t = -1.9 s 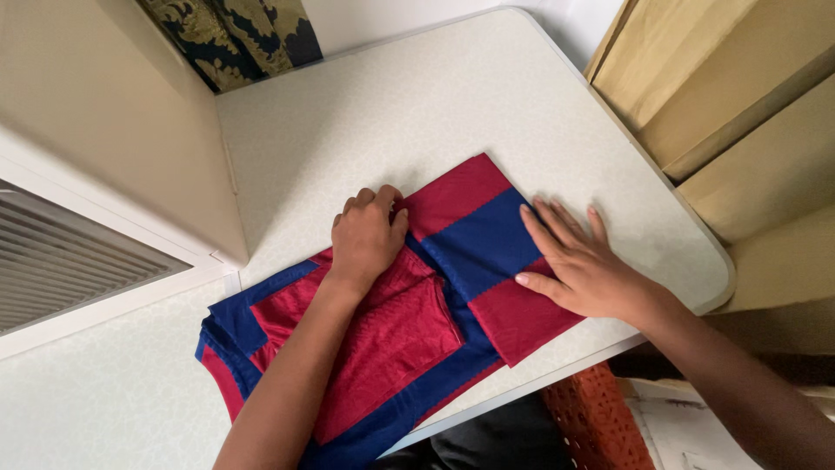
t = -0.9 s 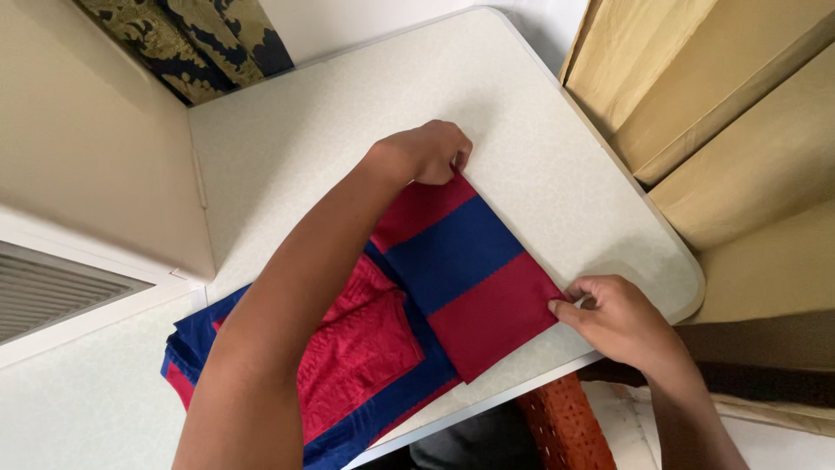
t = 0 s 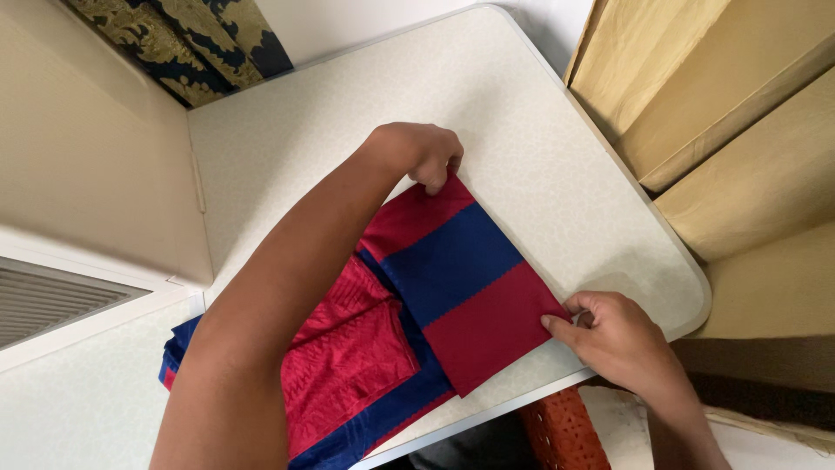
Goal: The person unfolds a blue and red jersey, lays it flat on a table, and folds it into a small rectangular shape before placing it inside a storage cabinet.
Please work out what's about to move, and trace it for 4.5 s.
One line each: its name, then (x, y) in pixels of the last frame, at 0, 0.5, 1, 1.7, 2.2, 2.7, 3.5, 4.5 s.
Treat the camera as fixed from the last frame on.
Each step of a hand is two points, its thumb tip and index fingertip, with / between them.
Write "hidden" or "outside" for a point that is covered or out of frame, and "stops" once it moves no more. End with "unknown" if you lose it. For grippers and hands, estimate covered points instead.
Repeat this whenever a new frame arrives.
blue and red jersey: (372, 313) (441, 267) (433, 246) (397, 285) (373, 331) (352, 374) (357, 388) (366, 385)
left hand: (423, 189)/(445, 175) (455, 107)/(479, 104) (333, 165)/(353, 162) (280, 299)/(294, 284) (279, 421)/(286, 400) (290, 463)/(291, 440) outside/(301, 457) (235, 425)/(233, 397)
right hand: (544, 322)/(558, 329) (617, 250)/(622, 257) (483, 316)/(501, 330) (463, 387)/(452, 366) (493, 381)/(487, 365) (467, 403)/(453, 395) (474, 450)/(460, 444) (371, 377)/(399, 336)

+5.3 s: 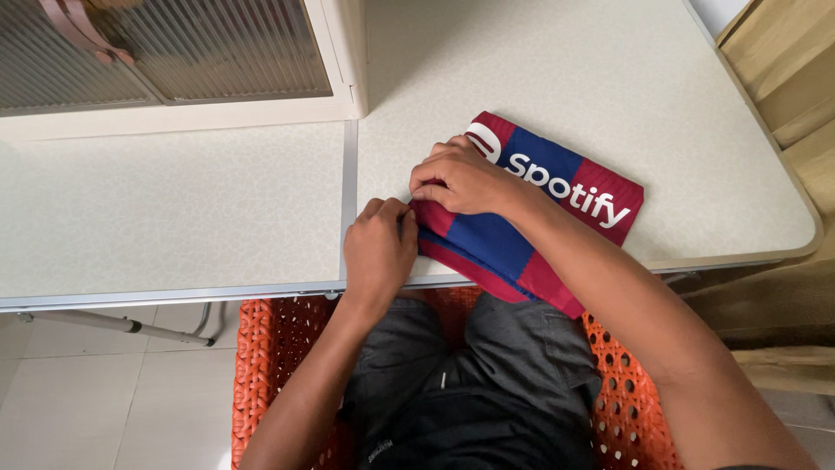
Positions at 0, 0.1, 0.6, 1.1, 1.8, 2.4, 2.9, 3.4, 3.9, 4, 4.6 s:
blue and red jersey: (522, 215) (523, 216) (521, 214) (526, 226) (508, 252) (524, 226) (511, 229) (518, 226) (515, 231) stops
left hand: (410, 211)/(407, 214) (407, 212)/(404, 216) (410, 213)/(400, 209) (430, 267)/(459, 218) (399, 305)/(436, 273) (434, 178)/(431, 181) (430, 200)/(411, 176) (420, 238)/(402, 220) (430, 262)/(425, 256) (422, 257)/(420, 254) (432, 220)/(413, 214)
right hand: (418, 196)/(422, 196) (417, 195)/(423, 190) (518, 247)/(512, 205) (580, 286)/(567, 274) (583, 286)/(565, 281) (592, 158)/(583, 152) (571, 159)/(589, 154) (610, 200)/(628, 198) (613, 231)/(622, 232) (611, 232)/(621, 234) (578, 191)/(607, 183)

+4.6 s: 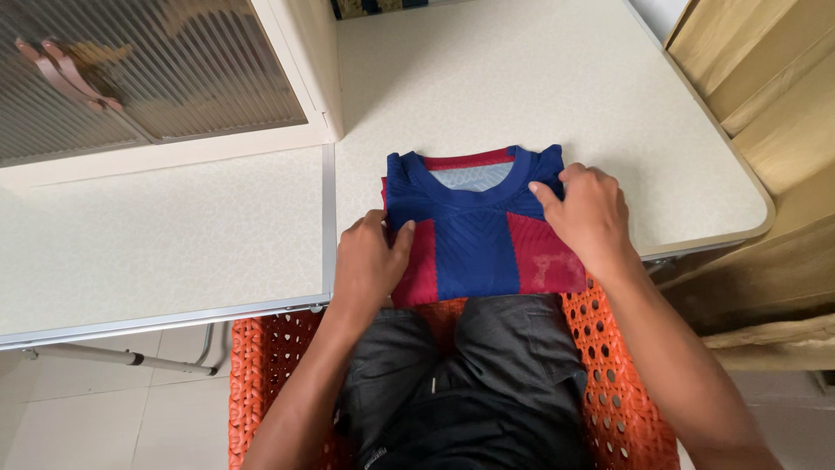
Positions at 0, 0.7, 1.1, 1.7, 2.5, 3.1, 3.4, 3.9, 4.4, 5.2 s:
left hand: (402, 223)/(385, 219) (401, 174)/(384, 173) (399, 167)/(382, 186) (402, 172)/(381, 155) (437, 246)/(400, 195) (382, 162)/(379, 157) (377, 155)/(372, 147) (400, 225)/(375, 201) (394, 224)/(375, 197) (476, 268)/(420, 207)
right hand: (539, 186)/(565, 178) (534, 154)/(556, 149) (549, 138)/(551, 140) (535, 141)/(553, 150) (528, 212)/(558, 168) (404, 158)/(394, 139) (394, 148)/(395, 147) (389, 190)/(375, 186) (382, 173)/(378, 156) (490, 295)/(496, 199)

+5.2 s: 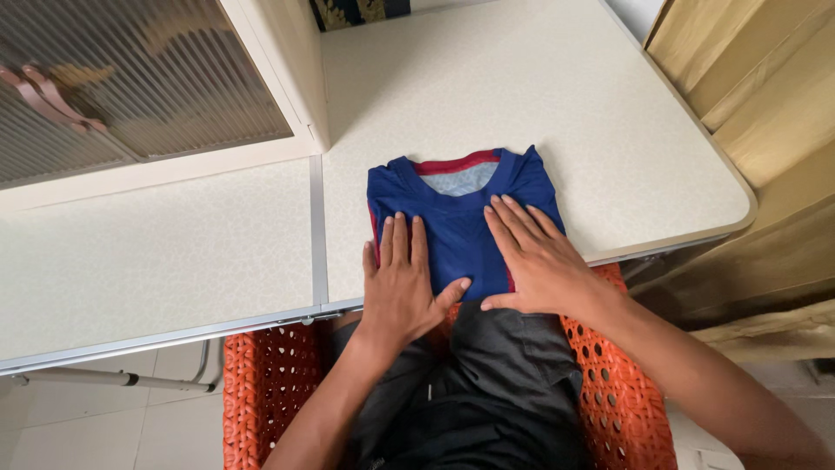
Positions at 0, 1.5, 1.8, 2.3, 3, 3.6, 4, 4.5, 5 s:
blue and red jersey: (463, 228) (466, 241) (459, 249) (364, 251) (217, 298) (255, 283) (266, 280) (260, 279) (244, 287)
left hand: (467, 278)/(409, 218) (399, 231)/(381, 227) (383, 230)/(377, 216) (276, 232)/(279, 193) (140, 294)/(131, 289) (178, 298)/(156, 289) (190, 299)/(168, 290) (184, 293)/(165, 286) (164, 292)/(149, 287)
right hand: (483, 305)/(485, 208) (526, 221)/(529, 218) (521, 228)/(517, 213) (426, 216)/(419, 187) (259, 231)/(269, 174) outside outside outside (143, 101)/outside

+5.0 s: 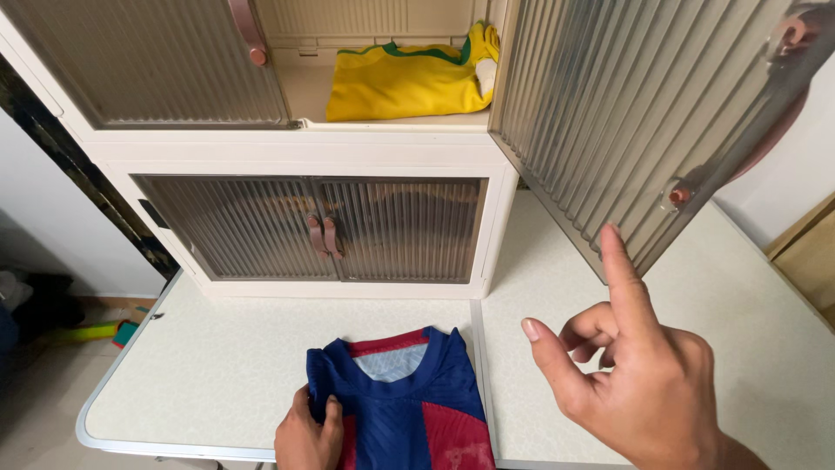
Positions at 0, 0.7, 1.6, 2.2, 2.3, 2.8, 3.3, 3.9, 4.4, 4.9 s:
blue and red jersey: (395, 407) (399, 410) (413, 375) (381, 224) (377, 126) (424, 47) (434, 93) (432, 85) (454, 80) (423, 70)
right hand: (539, 326)/(612, 232) (467, 360)/(499, 352) (479, 398)/(479, 378) (490, 208)/(508, 179) (481, 113)/(501, 48) outside (493, 32)/outside (465, 70)/(474, 48) (404, 22)/(450, 4) (411, 285)/(416, 238)

